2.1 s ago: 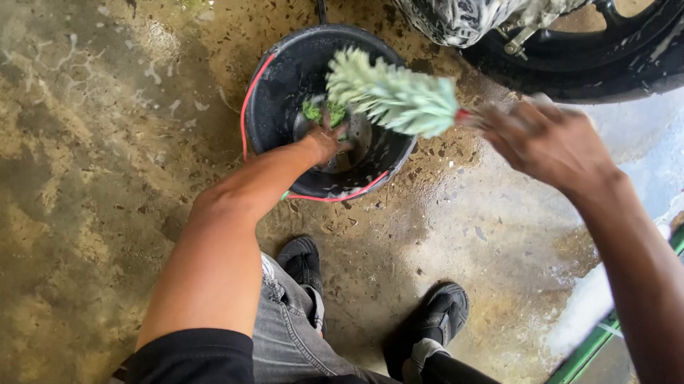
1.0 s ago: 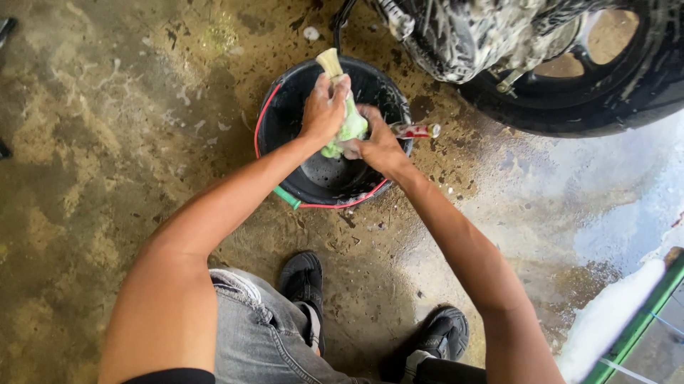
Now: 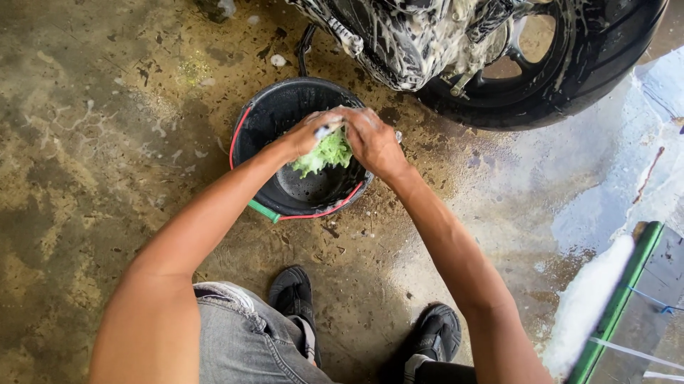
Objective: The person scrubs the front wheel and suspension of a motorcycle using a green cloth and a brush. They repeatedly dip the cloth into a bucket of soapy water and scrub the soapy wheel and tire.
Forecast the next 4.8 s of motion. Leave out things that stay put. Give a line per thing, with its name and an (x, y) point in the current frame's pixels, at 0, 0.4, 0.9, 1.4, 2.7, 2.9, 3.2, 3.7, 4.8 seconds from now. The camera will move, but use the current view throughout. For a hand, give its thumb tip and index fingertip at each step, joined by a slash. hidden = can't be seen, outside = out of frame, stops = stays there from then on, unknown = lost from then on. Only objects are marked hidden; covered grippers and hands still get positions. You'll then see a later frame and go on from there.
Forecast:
light green cloth: (324, 153) (350, 136) (422, 41) (408, 55) outside outside outside outside (441, 3)
wooden paintbrush with dark handle tip: (329, 126) (375, 112) (522, 70) (478, 61) (468, 23) (508, 29) (517, 7) outside (521, 36)
left hand: (342, 113)/(350, 119) (381, 74)/(368, 75) (419, 46)/(422, 40) (397, 69)/(401, 35) outside outside outside outside (418, 35)/(441, 14)
right hand: (350, 125)/(339, 111) (374, 102)/(375, 94) (505, 58)/(511, 46) (469, 56)/(468, 42) (456, 19)/(453, 21) (496, 12)/(499, 2) outside outside (502, 17)/(504, 1)

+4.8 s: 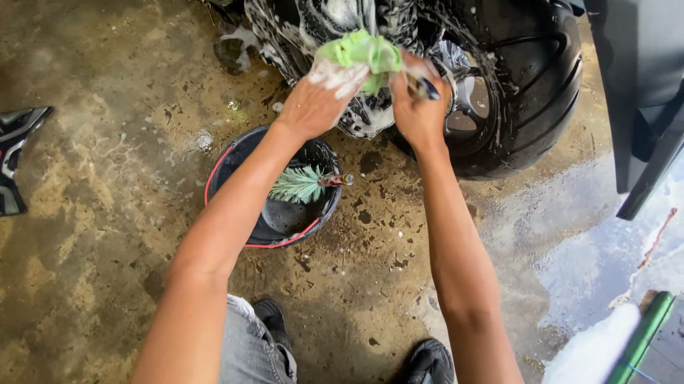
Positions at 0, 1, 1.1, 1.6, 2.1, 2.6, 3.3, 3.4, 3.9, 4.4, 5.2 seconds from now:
light green cloth: (360, 58) (345, 23) (345, 23) (342, 26) (337, 24) (338, 28) (337, 16) (336, 15) (335, 16) (333, 14) (329, 13)
wooden paintbrush with dark handle tip: (415, 79) (432, 88) (428, 84) (438, 66) (463, 56) (446, 68) (430, 61) (413, 65) (411, 70) (417, 65) (411, 49)
left hand: (345, 83)/(363, 66) (350, 64)/(355, 22) (351, 63)/(355, 22) (346, 61)/(356, 24) (342, 69)/(357, 36) (345, 74)/(358, 38) (354, 50)/(341, 3) stops
right hand: (393, 64)/(391, 52) (424, 74)/(428, 68) (420, 74)/(420, 68) (436, 55)/(429, 53) (453, 41)/(455, 34) (444, 42)/(416, 42) (422, 48)/(418, 37) (398, 59)/(395, 47) (394, 55)/(388, 49) (405, 46)/(391, 48) (398, 40)/(396, 28)

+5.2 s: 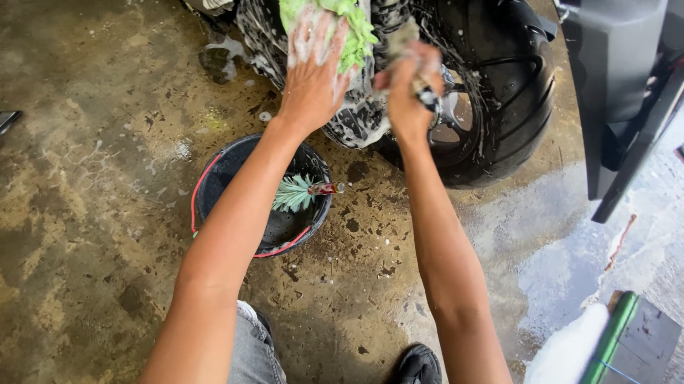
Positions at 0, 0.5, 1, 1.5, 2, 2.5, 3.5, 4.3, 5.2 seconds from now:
light green cloth: (331, 28) (334, 27) (337, 26) (335, 30) (332, 24) (332, 29) (336, 32) (361, 78) (345, 101)
wooden paintbrush with dark handle tip: (414, 68) (408, 70) (441, 50) (461, 46) (448, 32) (424, 20) (466, 21) (460, 76) (406, 108)
left hand: (352, 63)/(341, 21) (355, 64)/(345, 19) (353, 67)/(350, 24) (350, 70)/(348, 24) (350, 65)/(348, 19) (342, 73)/(349, 26) (347, 72)/(351, 26) (353, 103)/(370, 91) (344, 119)/(355, 103)
right hand: (402, 59)/(401, 48) (390, 45)/(386, 38) (430, 27)/(416, 21) (451, 28)/(455, 20) (445, 6)/outside (401, 4)/outside outside (454, 60)/(446, 70) (385, 98)/(386, 97)

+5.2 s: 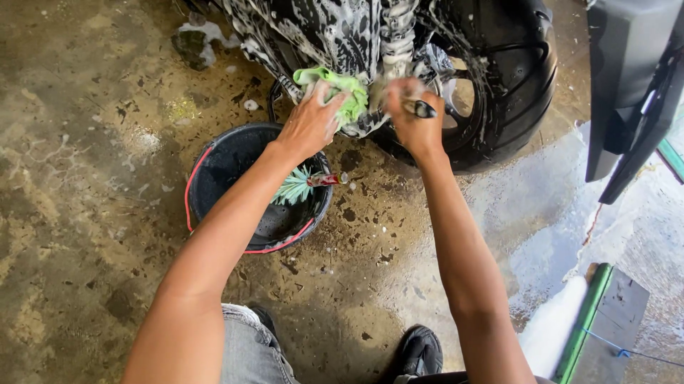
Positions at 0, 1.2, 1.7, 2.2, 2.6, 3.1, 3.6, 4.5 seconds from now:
light green cloth: (335, 93) (270, 185) (368, 90) (380, 114) (397, 123) (416, 119) (404, 123) (420, 115)
wooden paintbrush with dark handle tip: (403, 101) (419, 132) (413, 137) (408, 130) (424, 136) (456, 143) (445, 131) (437, 130)
left hand: (334, 112)/(345, 95) (263, 179)/(268, 171) (298, 76)/(295, 66) (342, 135)/(354, 110) (342, 134)/(350, 125) (349, 137)/(363, 129) (339, 139)/(360, 125) (381, 119)/(390, 98)
right hand: (382, 91)/(382, 90) (398, 116)/(398, 109) (404, 129)/(401, 124) (398, 122)/(397, 117) (410, 129)/(408, 124) (454, 135)/(454, 129) (429, 122)/(436, 120) (428, 120)/(427, 123)

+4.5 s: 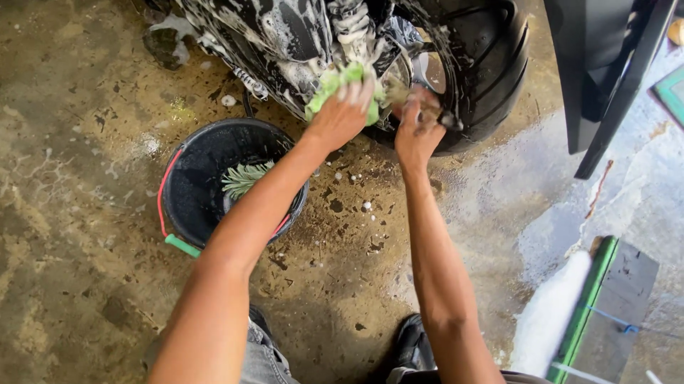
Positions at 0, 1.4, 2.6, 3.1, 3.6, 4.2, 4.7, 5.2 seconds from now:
light green cloth: (344, 92) (270, 159) stops
wooden paintbrush with dark handle tip: (422, 107) (378, 113) (370, 126) (385, 104) (376, 62) (364, 64) (383, 63) (374, 76)
left hand: (361, 100)/(368, 78) (321, 108)/(352, 79) (305, 108)/(354, 72) (322, 121)/(345, 88) (312, 79)/(300, 65) (323, 61)/(322, 1) (323, 60)/outside (315, 47)/outside
right hand: (410, 97)/(412, 100) (373, 105)/(372, 110) (366, 126)/(369, 116) (372, 102)/(373, 91) (361, 64)/(367, 95) (349, 55)/(351, 50) (374, 56)/(374, 59) (369, 75)/(361, 86)

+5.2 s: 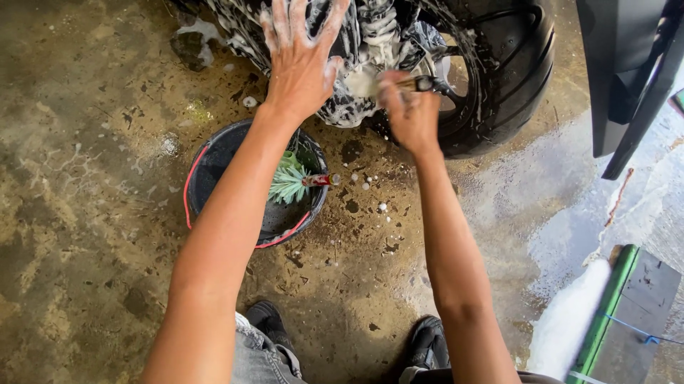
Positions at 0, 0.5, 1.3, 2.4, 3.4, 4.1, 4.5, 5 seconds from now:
wooden paintbrush with dark handle tip: (393, 83) (384, 87) (416, 78) (433, 97) (445, 83) (441, 94) (440, 89) (442, 78)
left hand: (335, 53)/outside (335, 51)/(352, 0) (333, 57)/(355, 5) (319, 60)/(341, 10) (312, 72)/(335, 20) (340, 97)/(336, 46) (338, 99)/(332, 51) (337, 100)/(332, 51)
right hand: (388, 82)/(379, 92) (380, 85)/(374, 87) (397, 60)/(393, 69) (426, 91)/(412, 85) (436, 74)/(429, 84) (430, 89)/(427, 91) (430, 80)/(427, 80) (431, 74)/(428, 73)

